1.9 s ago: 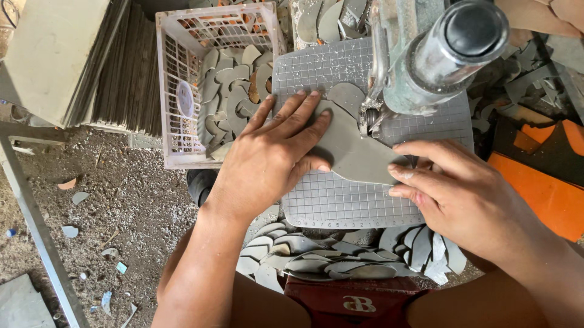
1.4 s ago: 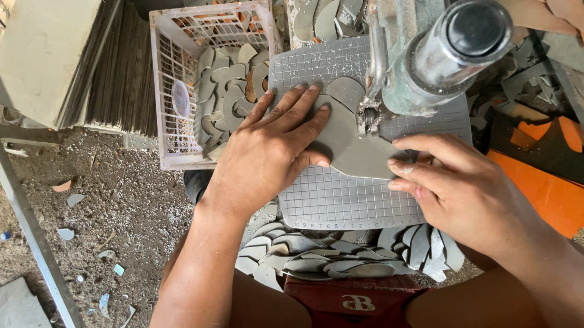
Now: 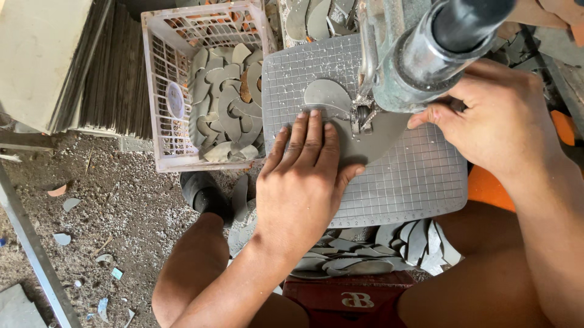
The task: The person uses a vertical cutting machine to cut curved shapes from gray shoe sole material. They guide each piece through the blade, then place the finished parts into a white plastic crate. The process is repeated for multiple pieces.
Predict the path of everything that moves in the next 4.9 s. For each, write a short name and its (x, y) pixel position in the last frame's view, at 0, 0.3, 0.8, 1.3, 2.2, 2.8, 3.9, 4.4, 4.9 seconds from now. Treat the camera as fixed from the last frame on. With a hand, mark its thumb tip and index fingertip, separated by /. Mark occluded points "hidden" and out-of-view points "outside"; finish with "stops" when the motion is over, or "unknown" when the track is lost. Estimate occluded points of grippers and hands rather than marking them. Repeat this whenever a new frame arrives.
gray curved sole piece: (370, 138) (370, 138) (372, 134) (354, 147) (356, 137) (355, 127) (349, 120) (346, 114) (344, 108)
left hand: (362, 165)/(327, 127) (369, 159)/(331, 124) (377, 151)/(339, 120) (321, 188)/(318, 153) (354, 189)/(338, 159) (378, 186)/(356, 160) (328, 153)/(325, 122) (323, 157)/(322, 122) (319, 158)/(323, 120)
right hand: (416, 108)/(416, 99) (427, 90)/(431, 74) (425, 72)/(435, 65) (382, 183)/(399, 142) (385, 146)/(396, 121) (389, 133)/(389, 118) (358, 185)/(389, 169) (368, 177)/(390, 119) (372, 169)/(391, 121)

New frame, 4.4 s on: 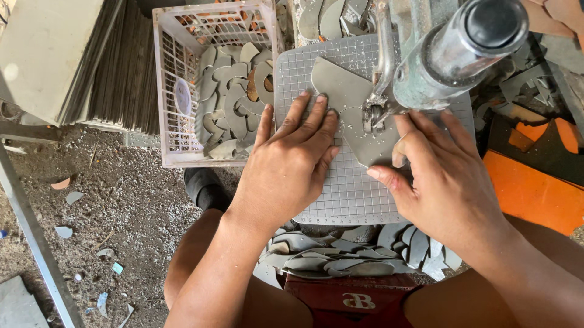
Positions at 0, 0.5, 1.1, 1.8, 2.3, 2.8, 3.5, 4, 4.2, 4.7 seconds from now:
gray curved sole piece: (356, 109) (354, 103) (350, 98) (343, 95) (335, 91) (332, 88) (288, 49) (174, 110) hidden hidden
left hand: (332, 151)/(332, 116) (328, 152)/(333, 115) (325, 153)/(332, 115) (322, 155)/(331, 120) (319, 156)/(330, 121) (319, 155)/(328, 121) (264, 96)/(238, 71) (173, 141)/(163, 143) (157, 140)/(155, 147) (196, 142)/(183, 131)
right hand: (375, 173)/(399, 115) (380, 164)/(401, 117) (381, 151)/(410, 129) (389, 136)/(418, 127) (393, 123)/(417, 115) (394, 118)/(410, 108) (411, 122)/(405, 102) (362, 199)/(362, 193) (355, 199)/(356, 193) (348, 269)/(341, 261)

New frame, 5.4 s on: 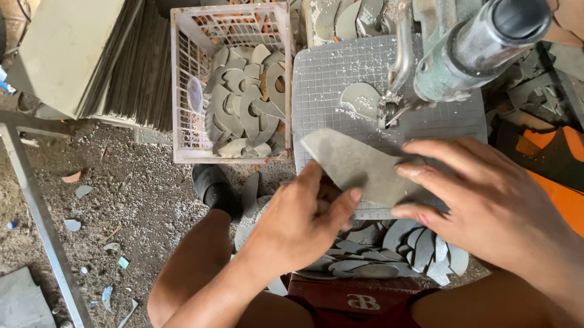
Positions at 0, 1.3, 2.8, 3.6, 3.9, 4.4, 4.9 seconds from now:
gray curved sole piece: (360, 167) (429, 153) (372, 141) (382, 143) (390, 141) (398, 133) (398, 133)
left hand: (355, 198)/(344, 193) (366, 168)/(364, 149) (350, 161)/(342, 123) (362, 165)/(342, 132) (371, 165)/(346, 137) (388, 160)/(360, 141) (399, 154)/(368, 145)
right hand: (402, 219)/(409, 167) (427, 208)/(415, 195) (424, 186)/(413, 172) (436, 160)/(433, 151) (434, 150)/(447, 135) (437, 122)/(457, 103) (453, 88)/(464, 77)

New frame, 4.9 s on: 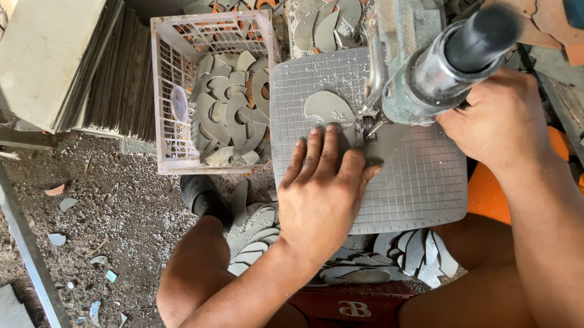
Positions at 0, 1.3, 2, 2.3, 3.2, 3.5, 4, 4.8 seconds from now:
gray curved sole piece: (379, 144) (363, 144) (364, 133) (363, 132) (356, 129) (355, 125) (351, 118) (343, 112)
left hand: (379, 166)/(349, 157) (361, 197)/(349, 175) (380, 192)/(360, 170) (387, 188)/(368, 167) (333, 164)/(338, 140) (332, 165)/(337, 139) (330, 165)/(335, 137) (319, 167)/(331, 143)
right hand: (430, 99)/(440, 89) (390, 150)/(399, 126) (389, 133)/(396, 119) (393, 130)/(397, 112) (352, 199)/(386, 172) (358, 193)/(389, 178) (365, 184)/(394, 173) (377, 166)/(407, 155)

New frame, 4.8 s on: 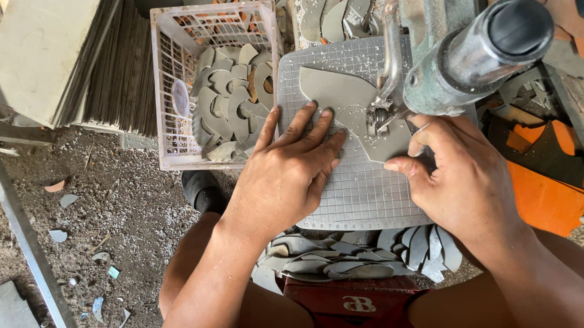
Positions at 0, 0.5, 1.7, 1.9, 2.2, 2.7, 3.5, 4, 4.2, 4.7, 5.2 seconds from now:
gray curved sole piece: (354, 107) (350, 103) (339, 95) (337, 93) (334, 91) (324, 82) hidden hidden hidden hidden hidden
gray curved sole piece: hidden hidden hidden hidden hidden hidden hidden hidden hidden (372, 234) (424, 236)
left hand: (328, 164)/(341, 139) (323, 166)/(339, 143) (325, 165)/(338, 141) (326, 164)/(338, 140) (325, 165)/(336, 141) (327, 158)/(332, 136) (207, 119)/(194, 131) (189, 146)/(173, 134) (194, 150)/(177, 137) (220, 151)/(199, 140) (253, 157)/(246, 144)
right hand: (388, 162)/(419, 151) (393, 152)/(424, 142) (397, 131)/(424, 117) (398, 127)/(423, 108) (396, 121)/(422, 104) (411, 100)/(422, 102) (430, 148)/(424, 143) (339, 213)/(344, 206) (348, 221)/(355, 207) (398, 229)/(398, 214) (507, 235)/(497, 215)

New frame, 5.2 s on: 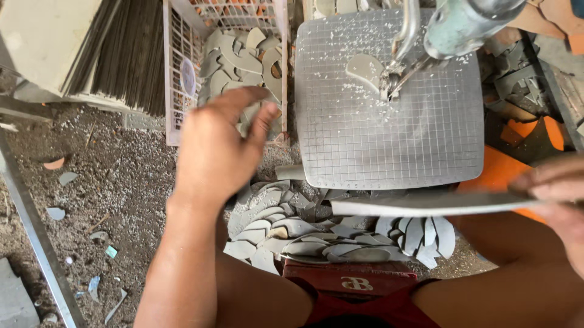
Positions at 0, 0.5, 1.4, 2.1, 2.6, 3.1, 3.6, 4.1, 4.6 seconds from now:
gray curved sole piece: (429, 204) (416, 141) (410, 112) (405, 112) (397, 111) (397, 107) (397, 105) (398, 107) (393, 112)
left hand: (278, 107)/(269, 98) (373, 201)/(362, 147) (380, 145)/(367, 120) (368, 132)/(365, 103) (359, 120)/(346, 91) (353, 106)/(333, 75) (351, 90)/(326, 53) (369, 111)/(354, 100) (395, 150)/(364, 110)
right hand: (507, 200)/(500, 181) (470, 136)/(467, 125) (440, 123)/(443, 85) (444, 124)/(443, 90) (429, 136)/(445, 98) (421, 138)/(444, 107) (408, 138)/(441, 115) (420, 149)/(430, 114) (450, 147)/(437, 129)

